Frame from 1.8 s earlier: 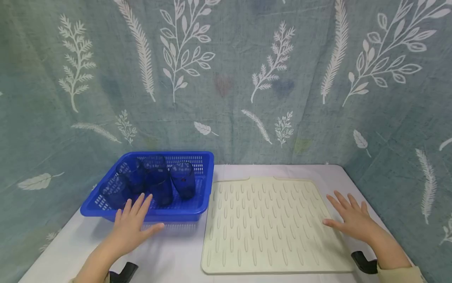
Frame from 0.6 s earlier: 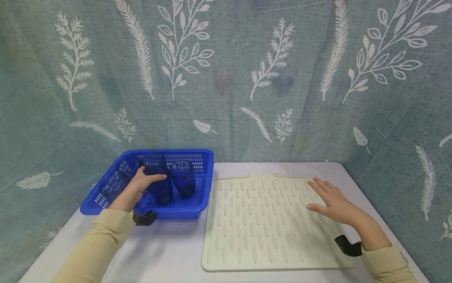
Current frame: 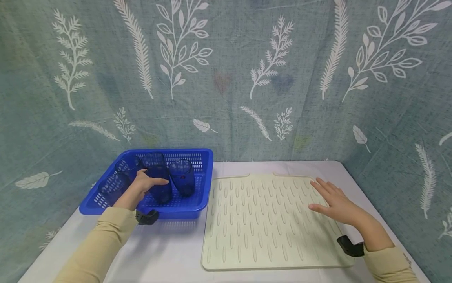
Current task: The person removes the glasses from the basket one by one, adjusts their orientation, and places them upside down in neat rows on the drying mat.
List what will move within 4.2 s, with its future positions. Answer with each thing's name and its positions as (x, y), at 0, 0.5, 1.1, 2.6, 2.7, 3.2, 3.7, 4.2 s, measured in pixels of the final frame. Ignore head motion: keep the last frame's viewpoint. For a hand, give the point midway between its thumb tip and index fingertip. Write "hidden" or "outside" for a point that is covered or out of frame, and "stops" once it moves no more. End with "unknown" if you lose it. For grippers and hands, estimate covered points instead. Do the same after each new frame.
translucent blue-grey drinking glass: (160, 184) (159, 183) (148, 160) (254, 176) (255, 177) (258, 179) (260, 179) (263, 179)
left hand: (147, 175) (144, 171) (134, 149) (228, 170) (230, 171) (233, 173) stops

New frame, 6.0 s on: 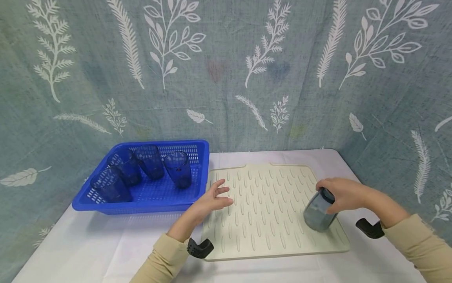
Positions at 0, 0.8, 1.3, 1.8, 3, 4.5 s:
translucent blue-grey drinking glass: (179, 169) (179, 169) (179, 169) (179, 169) (179, 169) (175, 152)
left hand: (220, 189) (219, 189) (214, 187) (209, 184) (162, 155) (161, 143)
right hand: (311, 200) (315, 195) (315, 195) (313, 195) (279, 171) (274, 173)

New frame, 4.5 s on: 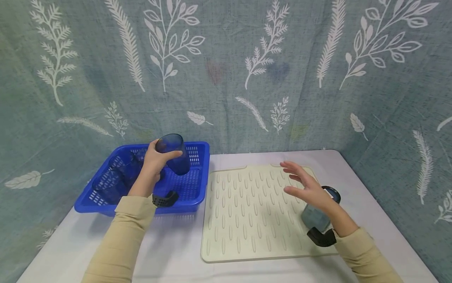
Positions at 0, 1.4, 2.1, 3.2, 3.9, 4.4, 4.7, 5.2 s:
translucent blue-grey drinking glass: (174, 154) (246, 165) (259, 161) (277, 211) (276, 214) stops
left hand: (161, 145) (222, 159) (211, 160) (202, 170) (201, 171) (188, 168) (153, 156) (99, 168)
right hand: (274, 174) (249, 170) (265, 162) (265, 197) (264, 202) (263, 202) (262, 184) (264, 178)

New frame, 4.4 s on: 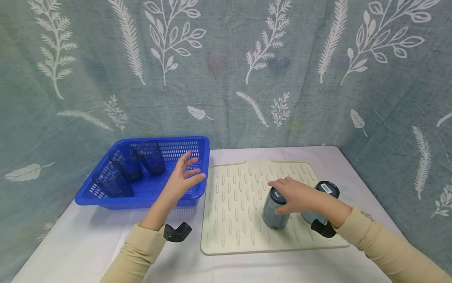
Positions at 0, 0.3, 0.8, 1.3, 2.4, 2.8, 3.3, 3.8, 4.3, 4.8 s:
translucent blue-grey drinking glass: (114, 182) (114, 182) (114, 182) (117, 182) (141, 147) (182, 152) (224, 172) (231, 176) (233, 177) (240, 177)
left hand: (188, 162) (154, 151) (100, 162) (99, 173) (117, 143) (154, 149) (194, 165) (203, 170) (203, 171) (187, 169)
right hand: (263, 197) (262, 179) (265, 172) (250, 183) (244, 178) (243, 172) (241, 170) (238, 174) (238, 177) (246, 169)

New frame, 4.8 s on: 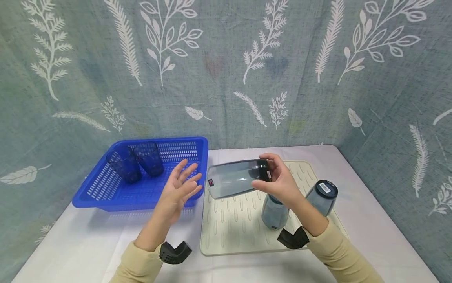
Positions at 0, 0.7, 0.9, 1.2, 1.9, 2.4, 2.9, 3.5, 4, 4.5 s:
translucent blue-grey drinking glass: (239, 178) (229, 209) (229, 210) stops
translucent blue-grey drinking glass: (150, 160) (150, 160) (150, 160) (150, 160) (150, 160) (150, 160) (150, 160) (153, 156) (154, 156) (155, 150)
left hand: (185, 170) (179, 176) (179, 176) (178, 176) (144, 168) (127, 157) (133, 150) (137, 150) (138, 150) (139, 142)
right hand: (245, 170) (216, 195) (216, 197) (216, 199) (243, 181) (296, 174) (301, 177) (298, 180) stops

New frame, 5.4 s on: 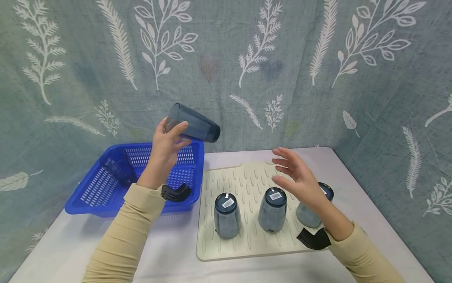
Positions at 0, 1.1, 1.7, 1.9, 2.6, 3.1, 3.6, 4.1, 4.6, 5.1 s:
translucent blue-grey drinking glass: (194, 124) (246, 146) (252, 142) (265, 128) (281, 157) (289, 178) (286, 182) stops
left hand: (172, 119) (219, 140) (221, 139) (203, 143) (171, 158) (166, 161) (162, 162) (162, 163) (156, 161) (115, 143)
right hand: (267, 162) (250, 146) (258, 141) (268, 129) (277, 147) (277, 167) (272, 175) (270, 175) (267, 165) (277, 131)

